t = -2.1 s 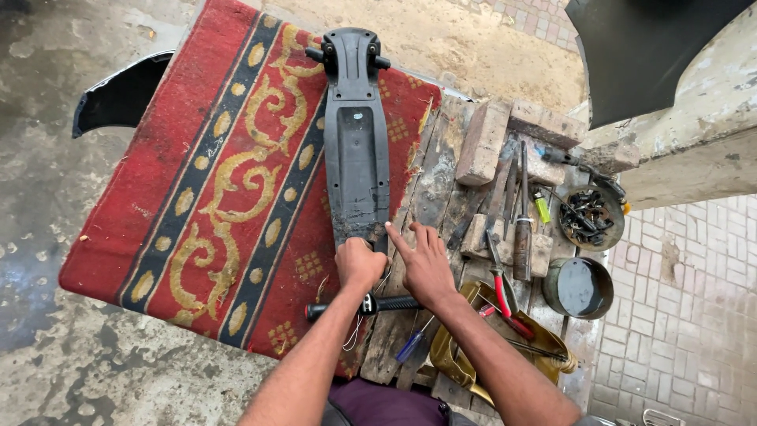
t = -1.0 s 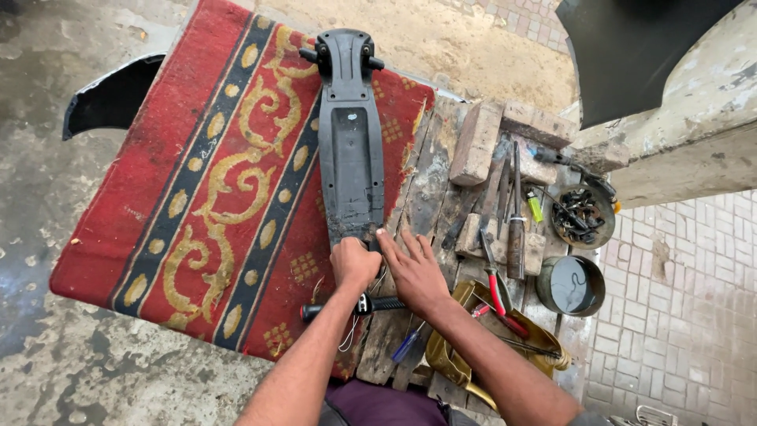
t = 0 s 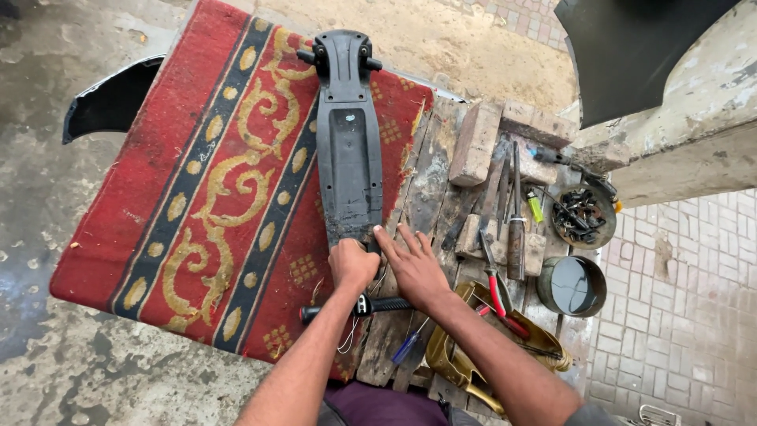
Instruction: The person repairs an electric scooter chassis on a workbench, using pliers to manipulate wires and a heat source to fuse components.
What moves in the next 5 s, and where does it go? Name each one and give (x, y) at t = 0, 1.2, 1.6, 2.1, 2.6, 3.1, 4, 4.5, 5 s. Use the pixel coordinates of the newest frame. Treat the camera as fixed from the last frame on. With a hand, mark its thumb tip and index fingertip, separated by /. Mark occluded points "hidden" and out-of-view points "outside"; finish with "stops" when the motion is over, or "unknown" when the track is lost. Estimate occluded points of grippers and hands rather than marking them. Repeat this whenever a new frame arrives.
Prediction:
red-handled long-nose pliers: (491, 277) (491, 277) (491, 277) (491, 277) (491, 277) (491, 277) (495, 260) (519, 258) (585, 213)
left hand: (366, 254)/(373, 263) (365, 260)/(373, 261) (365, 259)/(374, 259) (364, 259)/(374, 261) (364, 259)/(374, 261) (370, 264)/(377, 264) (381, 265)/(368, 256) (387, 265)/(372, 256) (390, 264)/(370, 252)
right hand: (407, 270)/(377, 232) (404, 275)/(382, 225) (401, 278)/(383, 228) (399, 275)/(378, 226) (401, 278)/(379, 229) (420, 262)/(409, 224) (478, 283)/(492, 275) (497, 268)/(505, 274) (575, 229)/(568, 210)

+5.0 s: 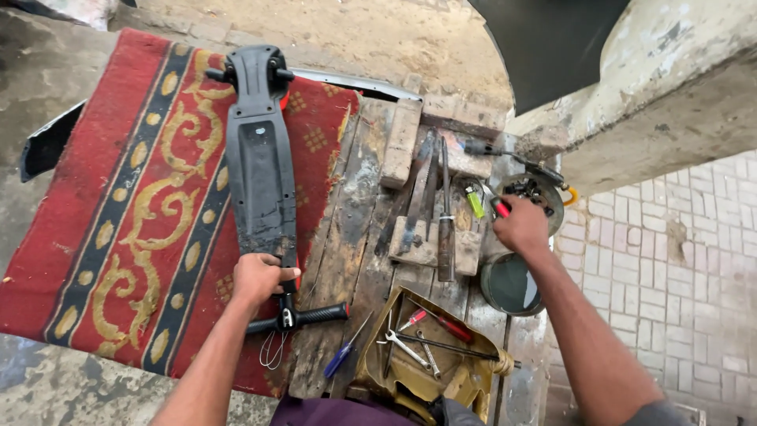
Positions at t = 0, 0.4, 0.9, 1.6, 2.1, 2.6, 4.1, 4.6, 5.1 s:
red-handled long-nose pliers: (498, 206) (491, 179) (482, 165) (471, 147) (474, 149) (472, 147) (477, 160) (478, 162) (476, 166)
right hand: (501, 223)/(497, 203) (501, 198)/(490, 178) (491, 150)/(490, 142) (492, 162)/(495, 161) (494, 158)/(497, 155) (493, 160)/(495, 158) (491, 179)/(486, 171) (492, 184)/(487, 172) (491, 188)/(486, 178)

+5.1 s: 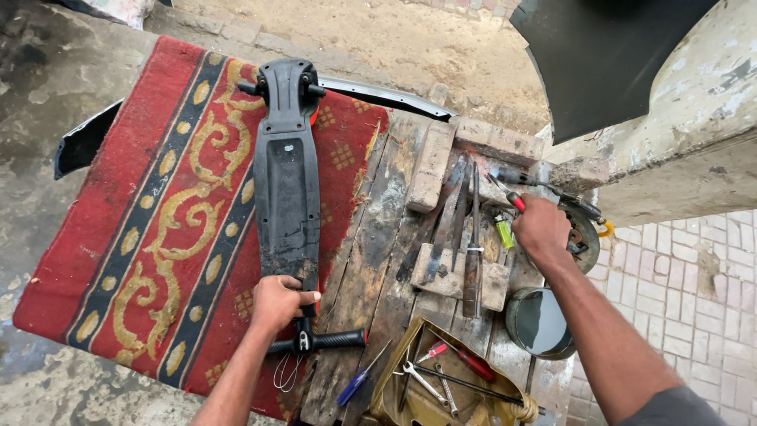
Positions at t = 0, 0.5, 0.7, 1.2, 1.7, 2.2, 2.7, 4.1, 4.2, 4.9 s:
red-handled long-nose pliers: (512, 198) (513, 196) (512, 196) (513, 197) (513, 197) (513, 197) (507, 195) (330, 289) stops
dark grey scooter chassis: (287, 198) (287, 198) (288, 199) (287, 199) (286, 198) (287, 198) (287, 196) (273, 200) stops
right hand: (524, 218)/(519, 207) (524, 217)/(520, 204) (523, 216)/(519, 204) (524, 215)/(519, 205) (523, 217)/(520, 205) (522, 218)/(518, 203) (511, 215)/(508, 200) (335, 312)/(344, 307) (333, 313)/(343, 307) (330, 308)/(342, 310)

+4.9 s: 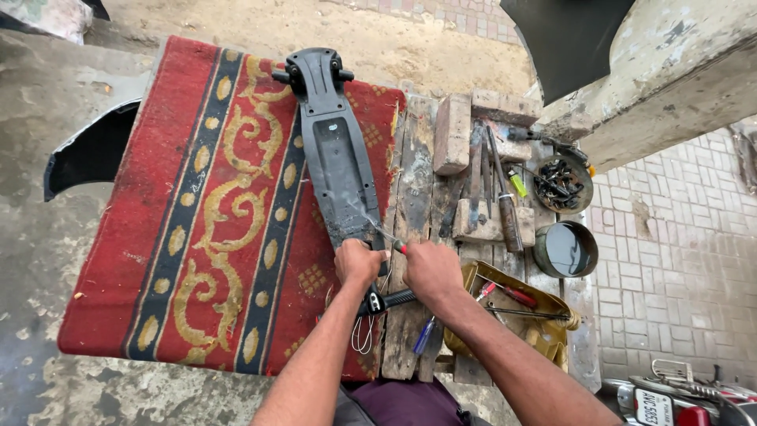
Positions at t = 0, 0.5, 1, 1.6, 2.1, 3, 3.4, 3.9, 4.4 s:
red-handled long-nose pliers: (399, 246) (399, 246) (402, 244) (426, 240) (425, 236) (422, 241) stops
right hand: (407, 261)/(415, 263) (411, 261)/(417, 261) (410, 261)/(418, 260) (432, 255)/(423, 241) (429, 251)/(415, 237) (433, 258)/(420, 246) stops

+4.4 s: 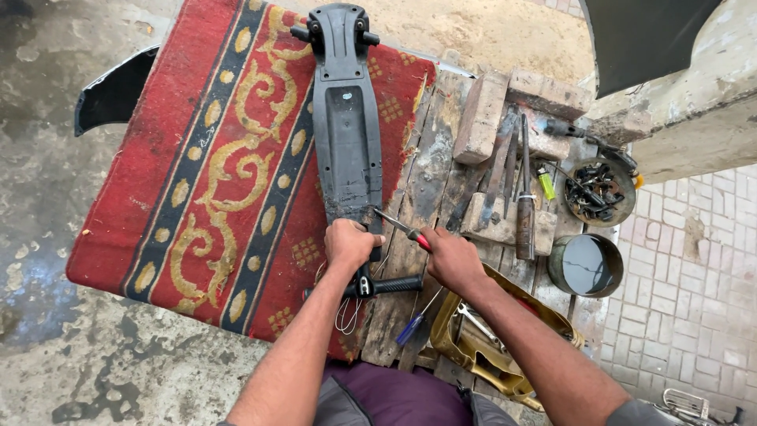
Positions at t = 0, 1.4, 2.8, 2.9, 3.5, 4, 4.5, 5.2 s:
red-handled long-nose pliers: (414, 234) (411, 237) (449, 257) (449, 257) (449, 257) (449, 257) (449, 257) (434, 248)
right hand: (434, 251)/(424, 237) (435, 253)/(426, 237) (490, 238)/(501, 230) (515, 233)/(534, 224) (504, 239)/(524, 234) (502, 241)/(526, 233) (508, 240)/(528, 232) (422, 265)/(445, 246)

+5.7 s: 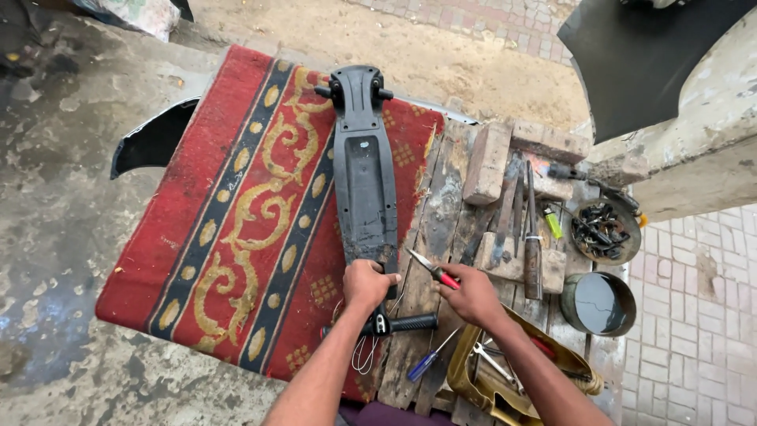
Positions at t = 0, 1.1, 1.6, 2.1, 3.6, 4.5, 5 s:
red-handled long-nose pliers: (439, 273) (416, 273) (427, 267) (542, 229) (587, 173) (597, 171) (596, 165)
right hand: (434, 291)/(433, 271) (435, 287)/(428, 276) (438, 285)/(437, 271) (529, 249)/(528, 233) (568, 197)/(565, 189) (577, 196)/(572, 184) (577, 183)/(573, 177)

